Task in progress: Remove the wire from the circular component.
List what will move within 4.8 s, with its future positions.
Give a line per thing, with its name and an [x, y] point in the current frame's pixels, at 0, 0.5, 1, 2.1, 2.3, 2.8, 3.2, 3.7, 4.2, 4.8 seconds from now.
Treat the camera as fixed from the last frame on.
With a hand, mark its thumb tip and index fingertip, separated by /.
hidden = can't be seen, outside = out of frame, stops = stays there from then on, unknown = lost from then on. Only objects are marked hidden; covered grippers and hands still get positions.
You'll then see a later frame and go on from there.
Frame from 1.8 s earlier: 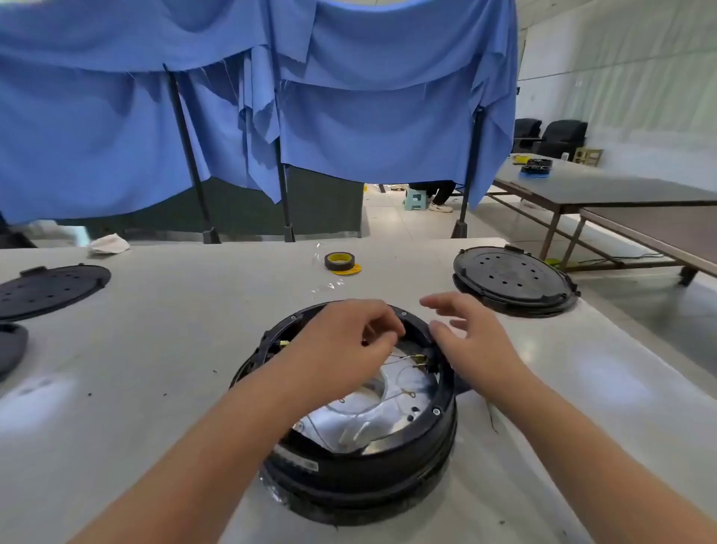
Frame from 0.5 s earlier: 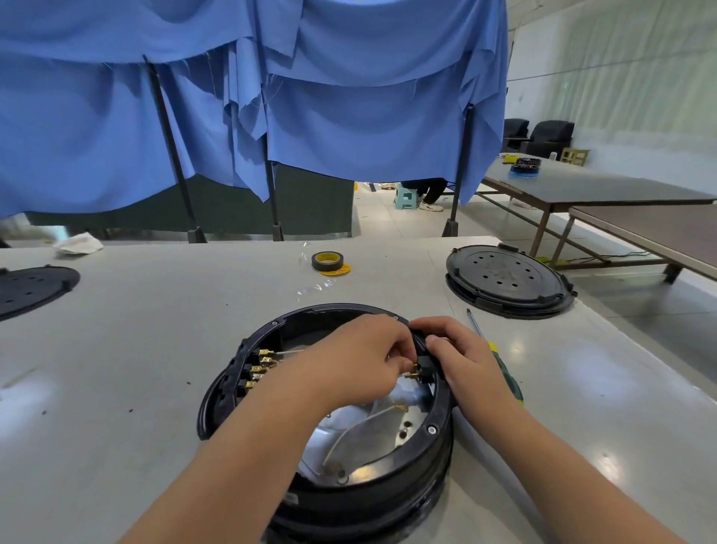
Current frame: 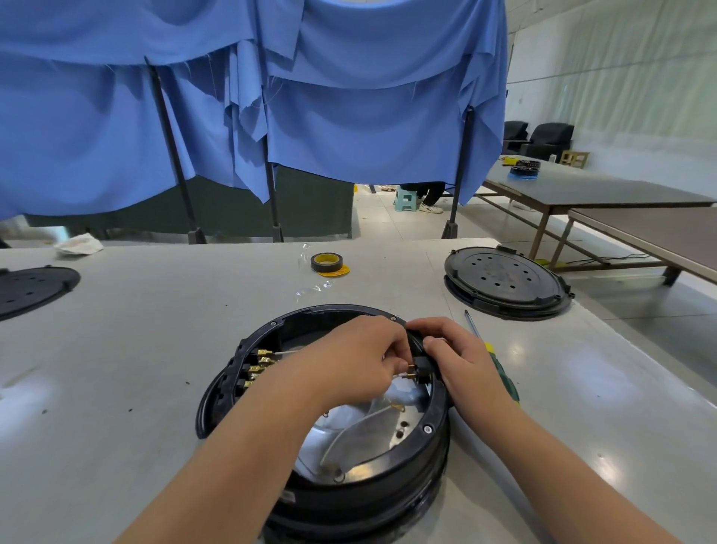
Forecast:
thin white wire with metal terminals: hidden [405, 369] hidden [387, 358] [387, 354] [390, 345] [424, 296] hidden hidden [417, 313]
thin white wire with brass terminals: hidden hidden hidden [367, 376] [367, 376] [367, 376] [367, 376] [394, 367] [398, 368] hidden
left hand: [408, 358]/[412, 359] [406, 357]/[407, 359] [403, 357]/[404, 357] [372, 343]/[377, 349] [394, 330]/[402, 334] [387, 306]/[389, 302] [389, 329]/[392, 307] [391, 357]/[400, 356] [390, 358]/[401, 359] [404, 354]/[403, 365]
right hand: [425, 342]/[404, 326] [426, 342]/[405, 327] [426, 342]/[403, 327] [426, 342]/[404, 330] [425, 341]/[403, 329] [391, 345]/[387, 349] [415, 313]/[412, 320] [432, 327]/[430, 331] [413, 323]/[402, 318] [415, 341]/[404, 319]

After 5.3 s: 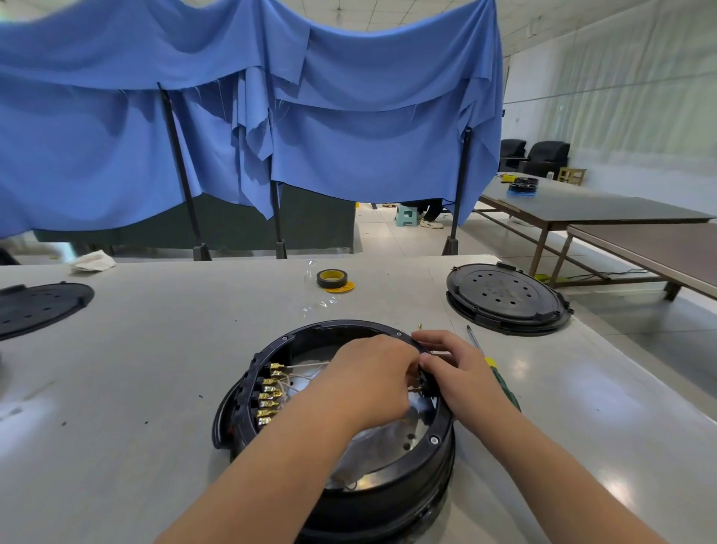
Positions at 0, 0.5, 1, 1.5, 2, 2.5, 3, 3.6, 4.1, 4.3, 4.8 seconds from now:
thin white wire with brass terminals: hidden [411, 381] [397, 380] [385, 359] [410, 315] [432, 311] [424, 329] stops
curved white wire with brass connector: [394, 402] [394, 402] [394, 402] [394, 402] [394, 402] [411, 391] stops
left hand: [409, 373]/[411, 375] [403, 372]/[411, 381] [409, 357]/[415, 361] [383, 295]/[388, 292] [383, 295]/[390, 298] [419, 388]/[420, 378] [415, 383]/[421, 382] [414, 383]/[413, 380] [419, 388]/[409, 403] [412, 386]/[409, 407] [404, 385]/[411, 402]
right hand: [421, 358]/[407, 336] [422, 359]/[408, 336] [422, 356]/[408, 335] [417, 340]/[410, 344] [416, 344]/[407, 357] [446, 328]/[446, 341] [438, 339]/[442, 340] [414, 332]/[407, 336] [425, 361]/[408, 345] stops

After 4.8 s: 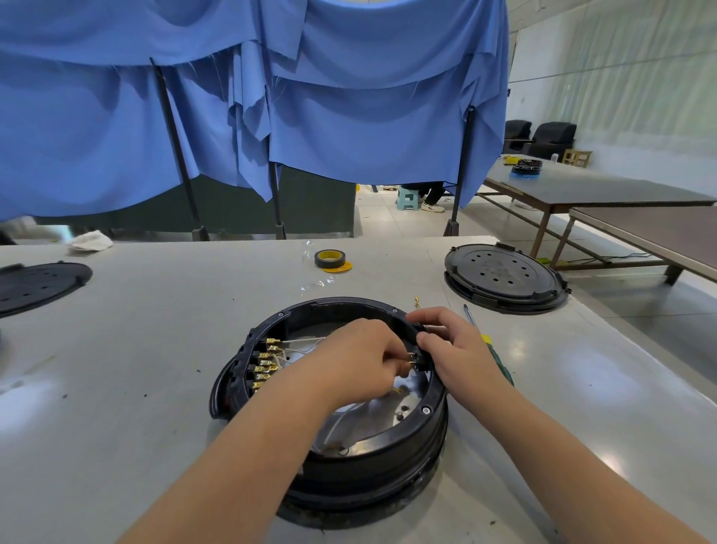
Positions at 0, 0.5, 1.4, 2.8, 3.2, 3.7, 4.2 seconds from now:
round black housing with metal plate: [335, 406] [335, 407] [356, 403] stops
curved white wire with brass connector: [408, 362] [408, 367] [398, 393] stops
thin white wire with brass terminals: hidden hidden [323, 338] [300, 343] stops
left hand: [399, 359]/[405, 377] [416, 367]/[413, 374] [268, 329]/[271, 307] [274, 355]/[280, 322] [272, 355]/[278, 322] [273, 355]/[279, 324] [271, 352]/[267, 325]
right hand: [419, 337]/[404, 320] [421, 337]/[404, 320] [430, 330]/[416, 314] [282, 342]/[278, 345] [285, 340]/[286, 344] stops

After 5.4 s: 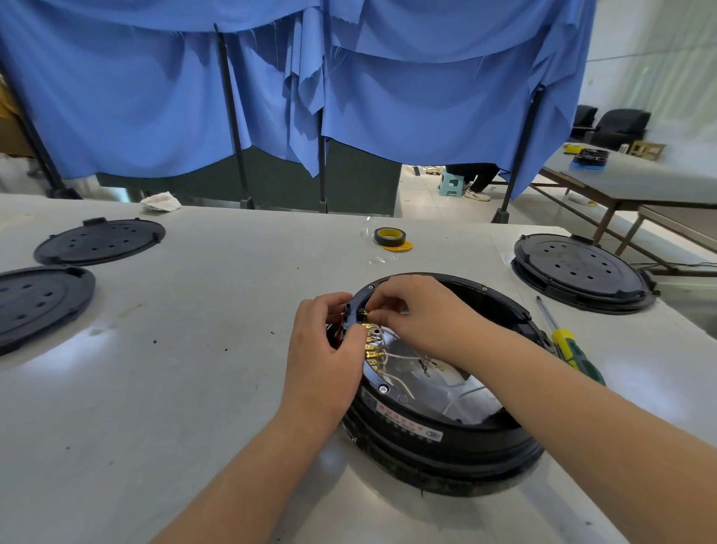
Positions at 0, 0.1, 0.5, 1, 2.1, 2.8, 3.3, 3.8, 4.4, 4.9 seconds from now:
thin white wire with brass terminals: [371, 315] [371, 315] [370, 318] [398, 317] [491, 270] [480, 279] [490, 286] [474, 277] stops
thin white wire with ring terminal: [401, 332] [401, 332] [401, 332] [401, 332] [401, 332] [401, 332] [401, 332] [401, 332] [379, 324] [372, 330]
right hand: [368, 313]/[363, 314] [370, 314]/[362, 311] [361, 316]/[358, 313] [407, 304]/[405, 307] [486, 248]/[477, 253] [464, 274]/[481, 275] [502, 297]/[504, 304] [478, 267]/[478, 270] [364, 304]/[355, 305] [357, 327]/[355, 322]

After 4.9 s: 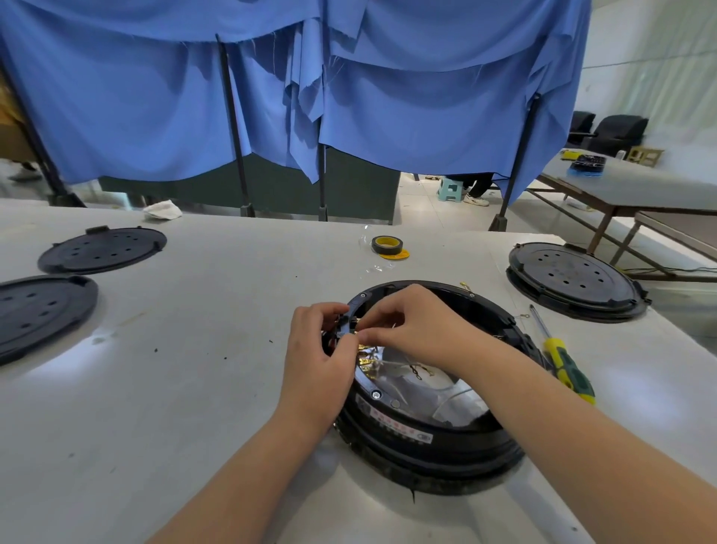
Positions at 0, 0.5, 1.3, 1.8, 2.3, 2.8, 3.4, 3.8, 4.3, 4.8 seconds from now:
thin white wire with ring terminal: [367, 339] [365, 339] [366, 340] [365, 338] [368, 340] [366, 341] [415, 326] [501, 263] hidden hidden
right hand: [352, 337]/[351, 332] [351, 335]/[351, 339] [356, 334]/[353, 336] [356, 334]/[356, 337] [357, 334]/[360, 337] [357, 335]/[362, 340] [382, 286]/[386, 294] [479, 228]/[481, 231] [477, 283]/[488, 293] [450, 248]/[446, 242]

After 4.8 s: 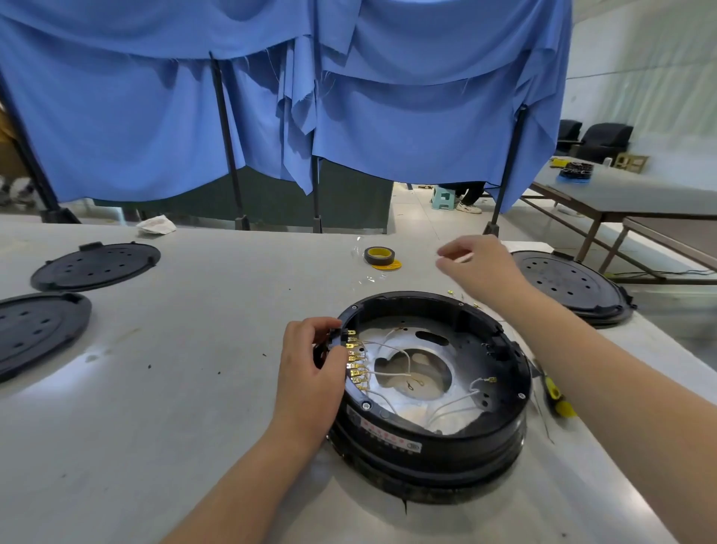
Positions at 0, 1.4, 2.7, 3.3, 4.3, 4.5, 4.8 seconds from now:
short white wire with brass terminals: [383, 344] [356, 358] [356, 358] [358, 358] [451, 295] [478, 305] [479, 308]
left hand: [339, 348]/[345, 324] [339, 347]/[345, 321] [339, 346]/[342, 319] [343, 346]/[343, 317] [331, 340]/[330, 316] stops
right hand: [438, 259]/[435, 252] [346, 359]/[353, 364] [351, 359]/[358, 362] [355, 360]/[362, 363] [441, 284]/[440, 286] [474, 294]/[475, 300] [487, 313]/[486, 323]

